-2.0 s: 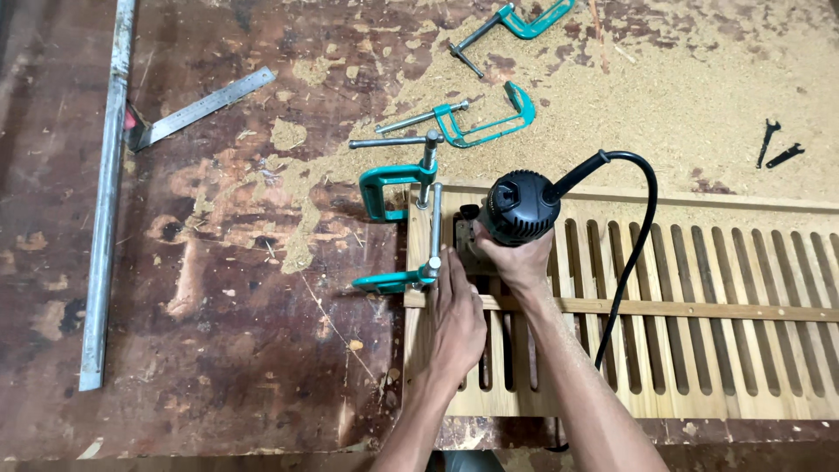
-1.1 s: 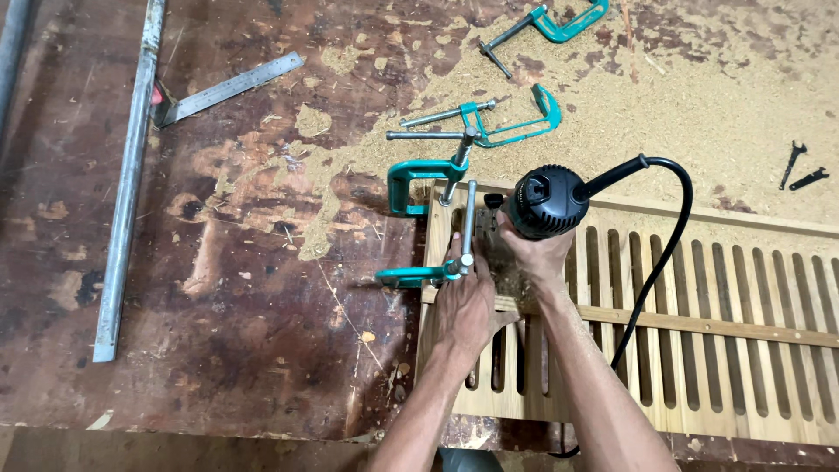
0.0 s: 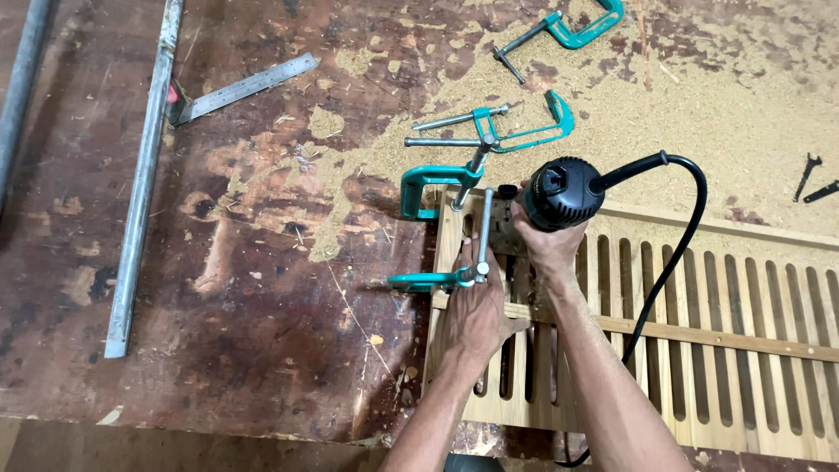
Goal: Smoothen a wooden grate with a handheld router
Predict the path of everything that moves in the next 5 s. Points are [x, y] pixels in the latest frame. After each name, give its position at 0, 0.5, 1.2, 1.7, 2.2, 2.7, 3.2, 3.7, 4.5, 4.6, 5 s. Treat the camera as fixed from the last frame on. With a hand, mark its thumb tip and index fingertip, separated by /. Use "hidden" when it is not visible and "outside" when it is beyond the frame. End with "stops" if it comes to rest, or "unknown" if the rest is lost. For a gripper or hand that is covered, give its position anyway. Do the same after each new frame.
black and teal corded handheld router: [556, 202] [556, 196] [554, 201] [552, 222] [552, 247] [549, 234] [556, 231] [556, 253] [554, 258] [553, 257] [553, 251]
left hand: [528, 330]/[486, 249] [530, 333]/[490, 249] [518, 326]/[494, 251] [510, 327]/[490, 268] [504, 322]/[490, 288] [523, 336]/[522, 310] [523, 340]/[492, 275] [508, 323]/[488, 293] stops
right hand: [505, 207]/[528, 186] [508, 202]/[532, 181] [511, 210]/[542, 189] [506, 231]/[541, 206] [503, 255]/[543, 224] [505, 244]/[538, 216] [503, 241]/[539, 215] [497, 262]/[524, 239] [501, 262]/[526, 240] [497, 262]/[525, 239] [497, 255]/[524, 232]

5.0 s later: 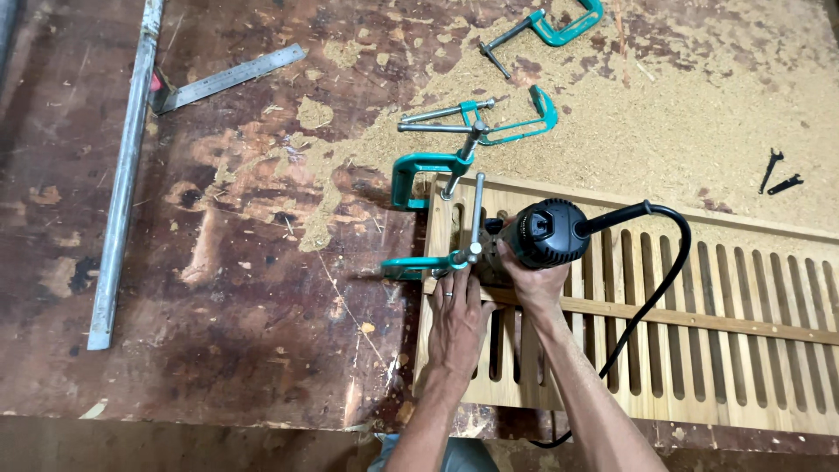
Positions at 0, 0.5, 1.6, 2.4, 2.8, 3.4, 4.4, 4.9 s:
black and teal corded handheld router: [540, 239] [544, 218] [544, 181] [546, 201] [546, 222] [548, 244] [538, 213] [533, 187]
right hand: [487, 244]/[512, 221] [494, 225]/[516, 205] [489, 194]/[513, 171] [495, 211]/[523, 188] [482, 230]/[513, 210] [490, 249]/[516, 229] [478, 219]/[507, 197] [487, 197]/[510, 181]

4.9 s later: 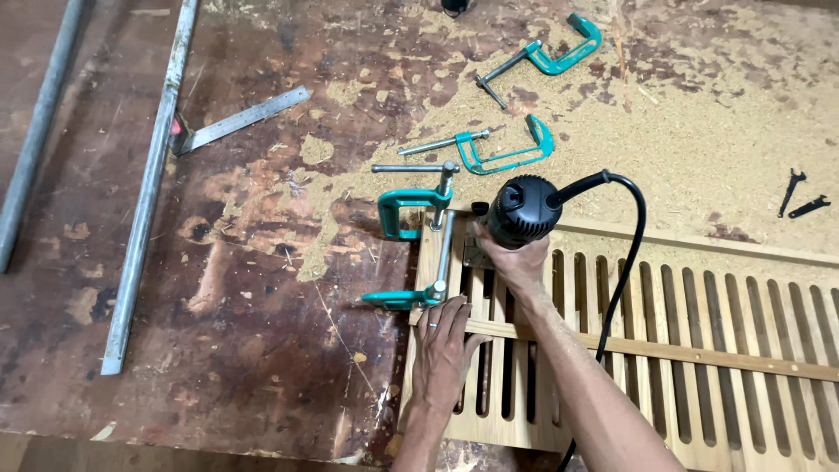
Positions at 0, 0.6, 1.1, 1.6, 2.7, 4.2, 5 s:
black and teal corded handheld router: [519, 216] [516, 225] [510, 268] [516, 277] [519, 228] [519, 199] [534, 206]
left hand: [488, 337]/[468, 305] [491, 336]/[466, 294] [489, 337]/[462, 277] [486, 339]/[462, 292] [492, 339]/[463, 278] [480, 285]/[476, 261] [504, 275]/[490, 259]
right hand: [474, 227]/[497, 211] [484, 241]/[507, 204] [478, 290]/[512, 247] [475, 289]/[497, 257] [477, 233]/[493, 232] [489, 197]/[505, 199] [508, 200]/[519, 197]

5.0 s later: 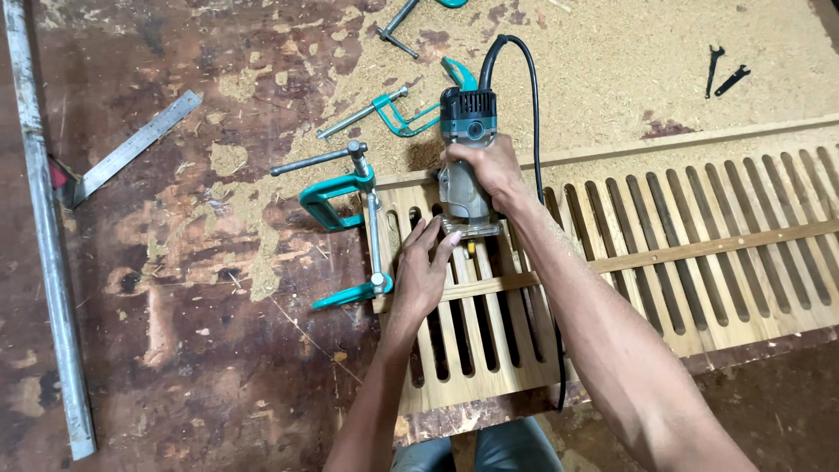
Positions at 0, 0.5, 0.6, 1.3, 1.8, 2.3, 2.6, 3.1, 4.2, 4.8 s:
black and teal corded handheld router: [468, 155] [470, 159] [471, 160] [483, 189] [487, 203] [485, 205] [486, 201] [487, 198] [485, 184] [483, 178]
left hand: [455, 234]/[439, 220] [456, 242]/[439, 222] [456, 244]/[439, 222] [461, 261]/[440, 225] [462, 266]/[440, 223] [460, 265]/[440, 223] [455, 261]/[436, 219] [455, 255]/[434, 211] [452, 242]/[431, 201] [451, 239]/[432, 199]
right hand: [440, 155]/[452, 149] [441, 161]/[453, 155] [443, 164]/[455, 159] [440, 206]/[461, 195] [448, 219]/[457, 205] [448, 221]/[456, 206] [451, 219]/[459, 200] [449, 213]/[453, 191] [444, 205]/[448, 178] [440, 201]/[447, 171]

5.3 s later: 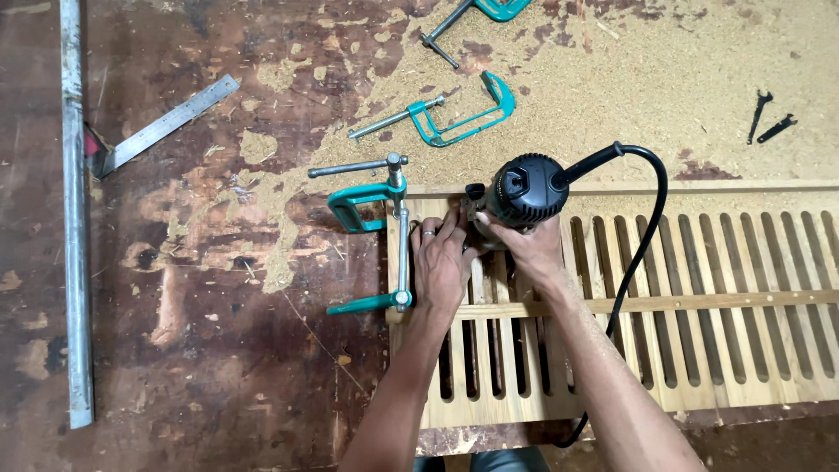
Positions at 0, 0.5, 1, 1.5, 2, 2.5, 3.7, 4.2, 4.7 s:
black and teal corded handheld router: [523, 197] [521, 202] [524, 216] [527, 223] [526, 221] [528, 237] [526, 234] [525, 246] [529, 253]
left hand: [474, 252]/[465, 217] [511, 317]/[469, 219] [506, 317]/[471, 230] [510, 321]/[472, 233] [511, 321]/[472, 232] [508, 318]/[472, 245] [489, 320]/[468, 281] [488, 320]/[474, 294] [486, 322]/[472, 300]
right hand: [480, 218]/[503, 187] [479, 228]/[502, 200] [484, 239]/[510, 204] [484, 247]/[507, 215] [482, 242]/[509, 211] [486, 254]/[508, 227] [492, 255]/[510, 228] [496, 267]/[512, 238] [489, 276]/[515, 239]

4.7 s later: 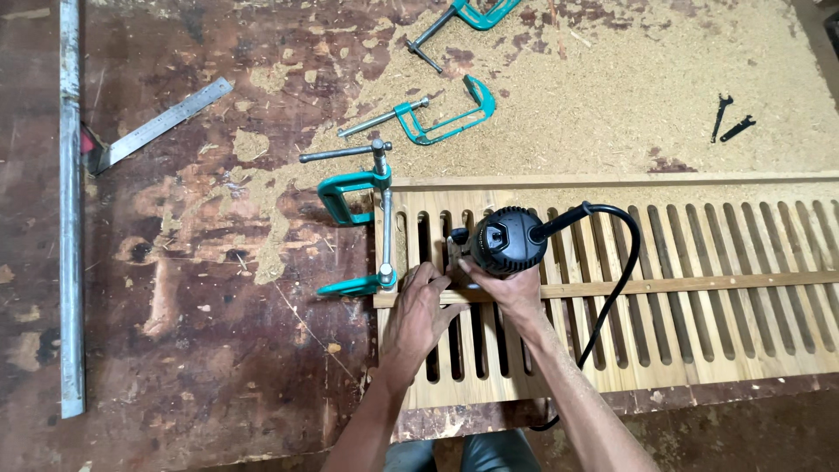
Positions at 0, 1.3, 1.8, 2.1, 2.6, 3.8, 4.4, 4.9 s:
black and teal corded handheld router: [503, 245] [497, 227] [497, 211] [497, 197] [503, 234] [500, 251] [498, 210] [493, 195]
left hand: [465, 312]/[452, 292] [468, 309]/[445, 266] [466, 312]/[444, 262] [466, 313]/[443, 259] [472, 316]/[440, 254] [439, 206]/[441, 202] [460, 262]/[437, 222] [451, 243]/[447, 228]
right hand: [466, 267]/[491, 232] [458, 244]/[485, 216] [452, 224]/[472, 199] [458, 214]/[484, 188] [455, 250]/[478, 222] [461, 263]/[481, 224] [452, 227]/[470, 204] [455, 210]/[475, 187]

